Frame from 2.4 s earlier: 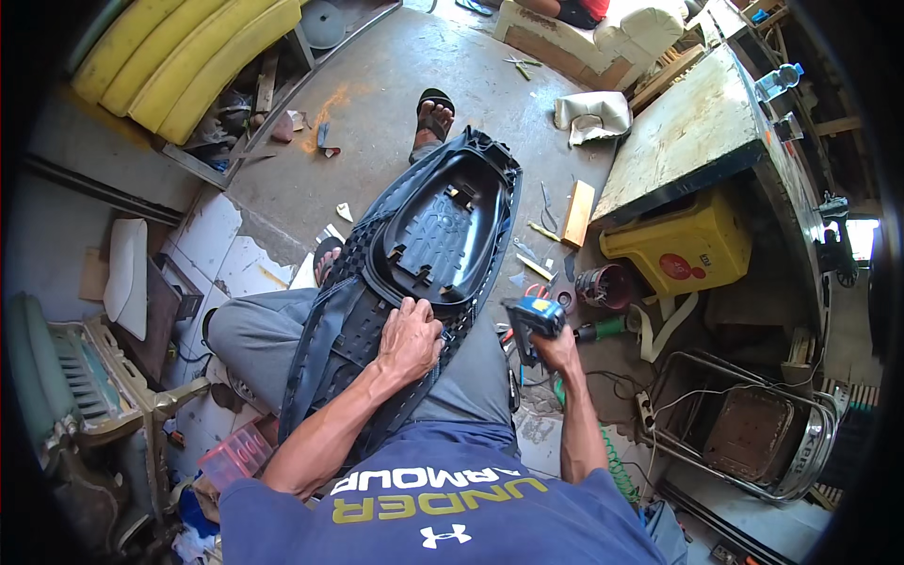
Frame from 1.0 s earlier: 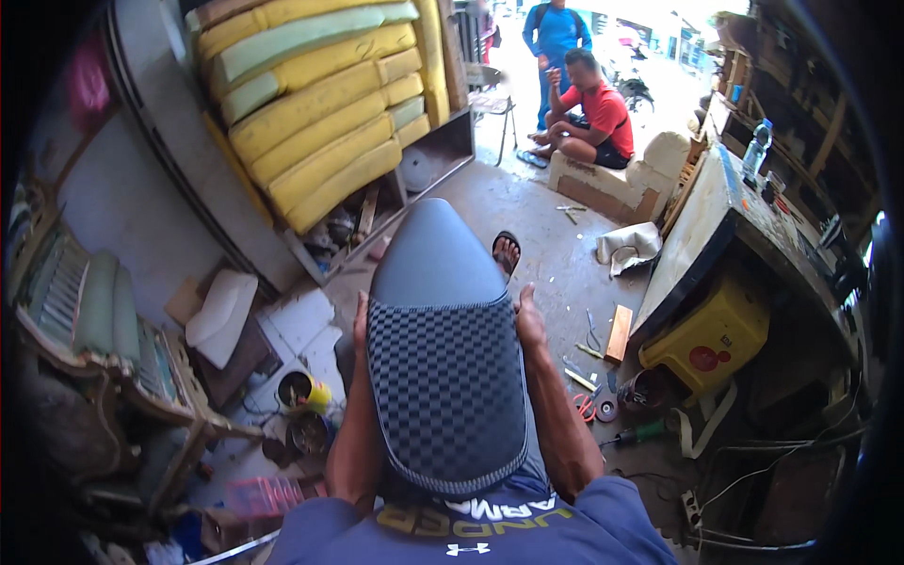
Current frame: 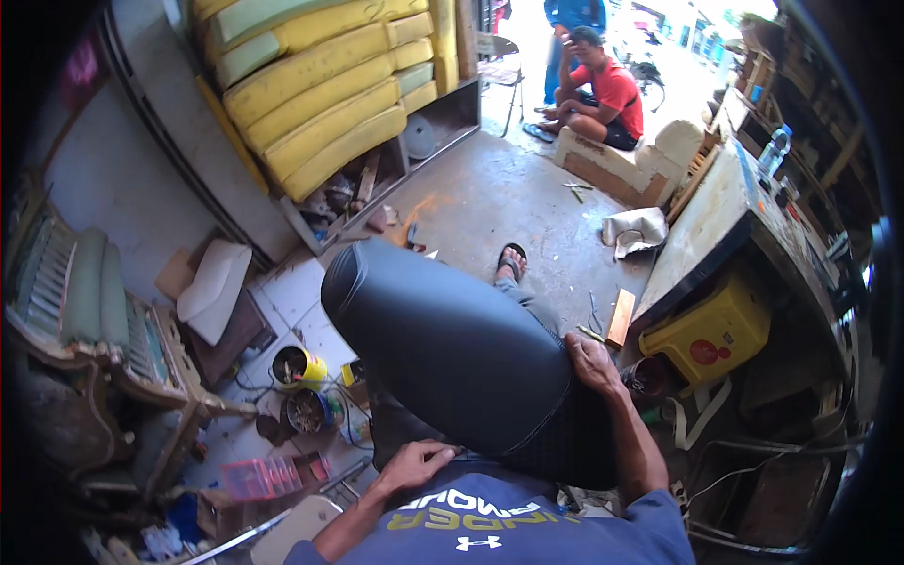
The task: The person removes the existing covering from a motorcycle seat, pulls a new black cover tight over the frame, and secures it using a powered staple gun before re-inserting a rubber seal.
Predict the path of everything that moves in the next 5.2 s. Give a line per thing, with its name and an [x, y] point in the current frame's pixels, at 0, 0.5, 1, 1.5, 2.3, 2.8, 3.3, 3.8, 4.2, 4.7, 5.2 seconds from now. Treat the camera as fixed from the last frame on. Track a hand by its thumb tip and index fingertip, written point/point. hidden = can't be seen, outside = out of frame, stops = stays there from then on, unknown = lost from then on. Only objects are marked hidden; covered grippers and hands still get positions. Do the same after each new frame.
black motorcycle seat: [466, 360] [453, 382] [467, 375] [466, 349] [460, 347] [456, 366] [459, 364] [468, 349] [460, 347] [475, 378] [500, 362]
left hand: [452, 452]/[451, 453] [554, 481]/[587, 452] [344, 259]/[341, 266] [405, 284]/[396, 285] [411, 276]/[414, 291] [409, 284]/[404, 307] [444, 293]/[427, 279] [453, 308]/[432, 295] [443, 295]/[424, 300] [430, 307]/[401, 321] [357, 309]/[350, 330]
right hand: [564, 335]/[565, 347] [553, 344]/[554, 359] [592, 366]/[586, 373] [499, 336]/[499, 301] [410, 268]/[416, 289] [396, 286]/[406, 298] [376, 327]/[382, 346] [395, 324]/[391, 329] [382, 316]/[373, 325] [678, 306]/[674, 315] [653, 370]/[647, 353]

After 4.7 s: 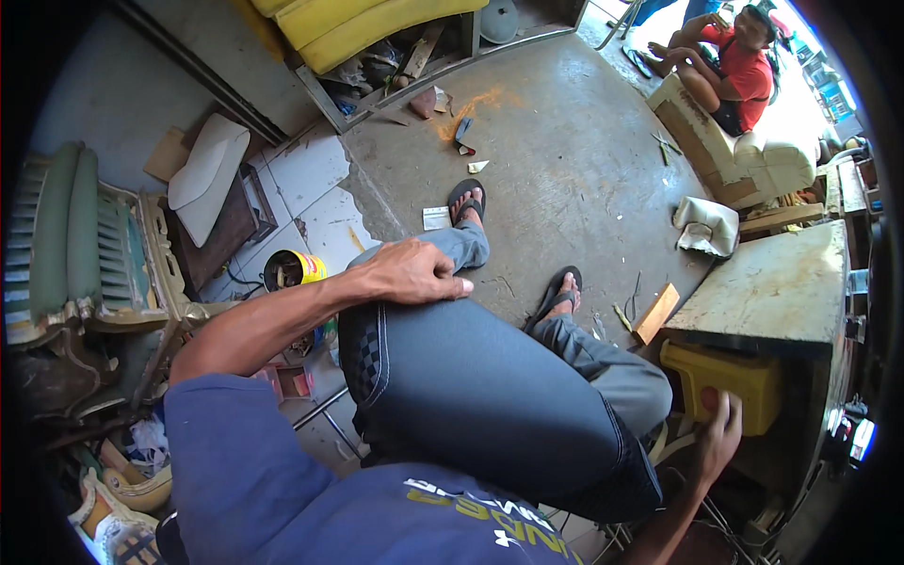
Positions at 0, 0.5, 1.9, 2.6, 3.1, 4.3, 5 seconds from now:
black motorcycle seat: [494, 403] [519, 356] [530, 305] [543, 324] [549, 325] stops
blue pneumatic staple gun: hidden hidden [535, 435] [528, 481] [525, 474] [559, 460] [562, 450]
left hand: [466, 290]/[423, 291] [365, 275]/[352, 295] [488, 466]/[514, 445] [492, 450]/[518, 433] [494, 448]/[510, 434] [498, 446]/[494, 438] [496, 447]/[494, 439]
right hand: [726, 401]/[717, 399] [667, 434]/[671, 406] [523, 444]/[534, 436] [523, 503]/[533, 498] [523, 499]/[537, 499] [551, 481]/[565, 479] [556, 465]/[565, 460]

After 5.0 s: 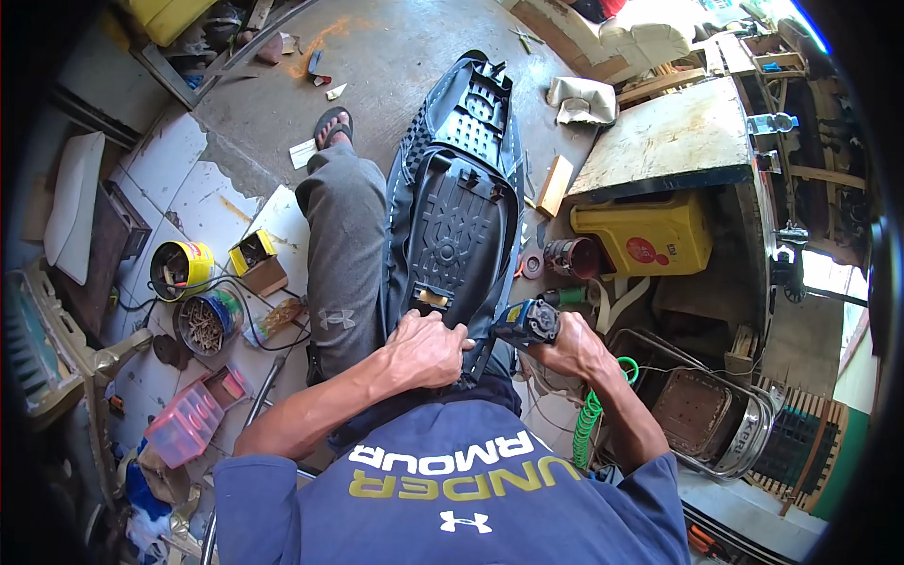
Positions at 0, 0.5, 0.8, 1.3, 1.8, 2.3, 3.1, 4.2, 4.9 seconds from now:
black motorcycle seat: [455, 205] [453, 201] [428, 187] [428, 187] [428, 187] [428, 187] [428, 187] [440, 192] [445, 195]
blue pneumatic staple gun: [525, 323] [581, 318] [593, 348] [579, 323] [528, 272] [524, 268] [566, 292] [576, 283] [529, 301]
left hand: [457, 349]/[449, 343] [458, 339]/[448, 339] [527, 357]/[538, 337] [546, 344]/[529, 326] [523, 324]/[496, 327] [537, 321]/[512, 324] [549, 361]/[524, 354] [512, 247]/[478, 241] [491, 305]/[475, 291]
right hand: [528, 340]/[533, 333] [583, 335]/[581, 334] [592, 356]/[590, 362] [578, 337]/[576, 341] [568, 261]/[562, 259] [568, 266]/[570, 268] [607, 249]/[608, 241] [568, 300]/[563, 284] [543, 323]/[553, 318]

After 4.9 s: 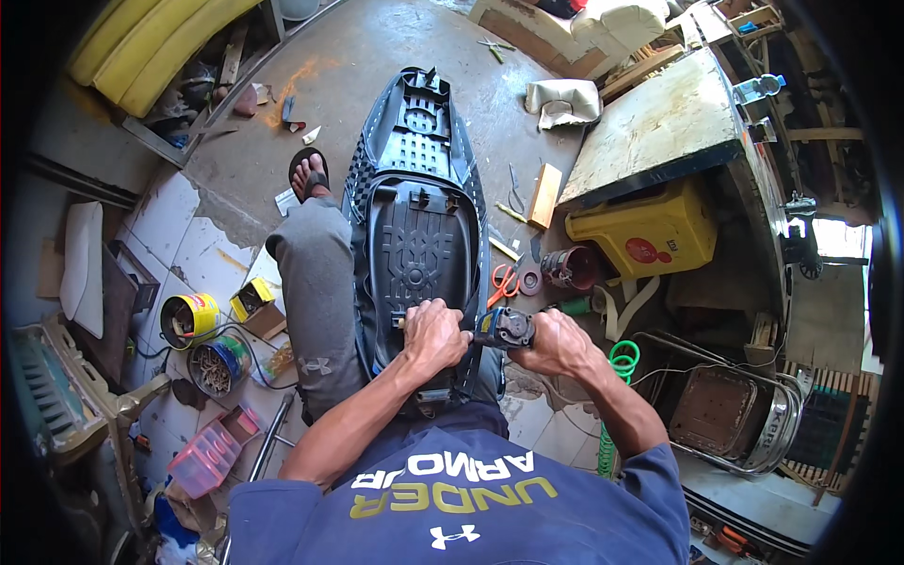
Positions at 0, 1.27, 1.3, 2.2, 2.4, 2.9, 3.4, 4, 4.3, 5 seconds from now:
black motorcycle seat: [420, 226] [423, 229] [424, 230] [414, 229] [414, 230] [415, 229] [428, 228] [407, 232] [399, 262] [377, 245]
blue pneumatic staple gun: [504, 328] [517, 329] [517, 330] [543, 394] [520, 407] [502, 401] [478, 387] [556, 361] hidden hidden
left hand: [470, 334]/[453, 321] [470, 348]/[452, 333] [470, 348]/[453, 333] [463, 397]/[468, 381] [460, 393]/[461, 382] [456, 381]/[450, 375] [442, 363]/[446, 359] [386, 428]/[415, 384] [425, 474]/[409, 389] [449, 402]/[417, 415]
right hand: [519, 349]/[534, 342] [521, 351]/[529, 344] [523, 352]/[528, 344] [537, 413]/[538, 397] [517, 430]/[517, 410] [500, 422]/[505, 416] [482, 410]/[502, 410] [547, 375]/[544, 373] [482, 347]/[486, 339] [455, 402]/[489, 378]

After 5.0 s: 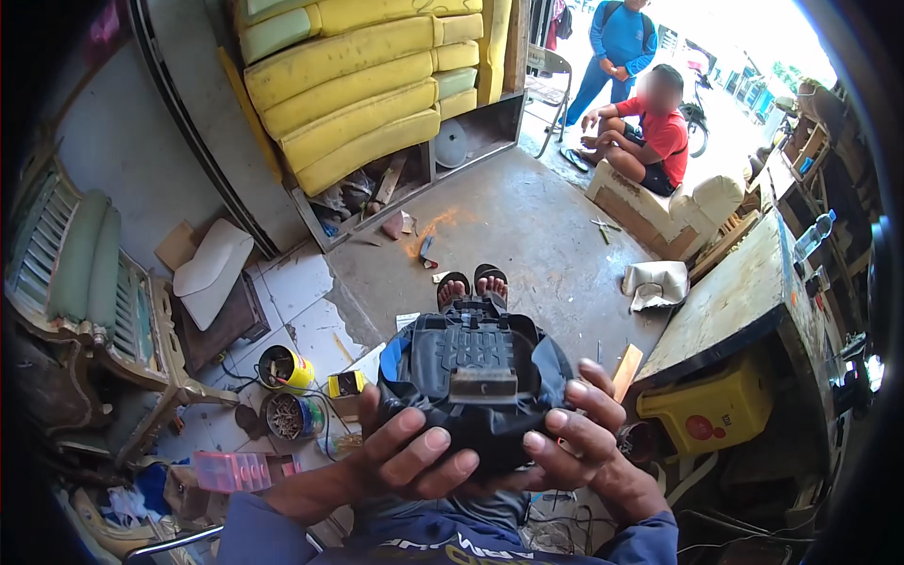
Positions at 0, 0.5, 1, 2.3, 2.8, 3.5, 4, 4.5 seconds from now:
black motorcycle seat: [473, 374] [469, 334] [471, 359] [416, 361] [415, 352] [403, 343] [402, 346] [406, 350]
blue pneumatic staple gun: hidden hidden hidden [495, 520] [560, 490] [531, 467] [531, 470] [525, 477]
left hand: [485, 475]/[467, 454] [481, 427]/[456, 386] [496, 438]/[468, 405] [491, 477]/[494, 466] [497, 483]/[502, 468] [497, 487]/[495, 487] [499, 488]/[499, 482] [486, 501]/[501, 484]
right hand: [490, 468]/[513, 439] [468, 414]/[484, 376] [479, 422]/[507, 406] [485, 529]/[506, 516] [553, 502]/[559, 499] [547, 478]/[551, 470] [537, 484]/[545, 478] [533, 494]/[544, 495]

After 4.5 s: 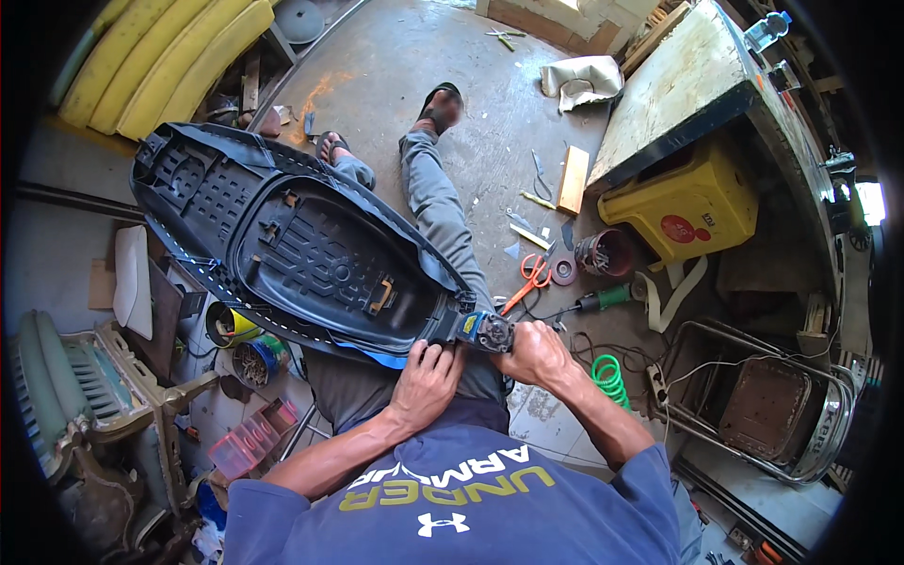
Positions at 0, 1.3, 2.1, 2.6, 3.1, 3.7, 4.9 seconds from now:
black motorcycle seat: [294, 243] [301, 253] [293, 246] [290, 246] [297, 253] [288, 254] [390, 241]
blue pneumatic staple gun: [483, 332] [509, 349] [504, 354] [497, 360] [522, 374] [495, 362] [522, 373]
left hand: [451, 373]/[459, 348] [459, 357]/[452, 347] [456, 351]/[450, 346] [433, 367]/[441, 333] [423, 377]/[434, 333] [424, 368]/[430, 330] [479, 267]/[498, 258]
right hand: [498, 350]/[514, 347] [506, 370]/[510, 360] [500, 377]/[507, 368] [498, 381]/[508, 379] [514, 391]/[518, 375] [495, 383]/[506, 382] [517, 307]/[519, 302]

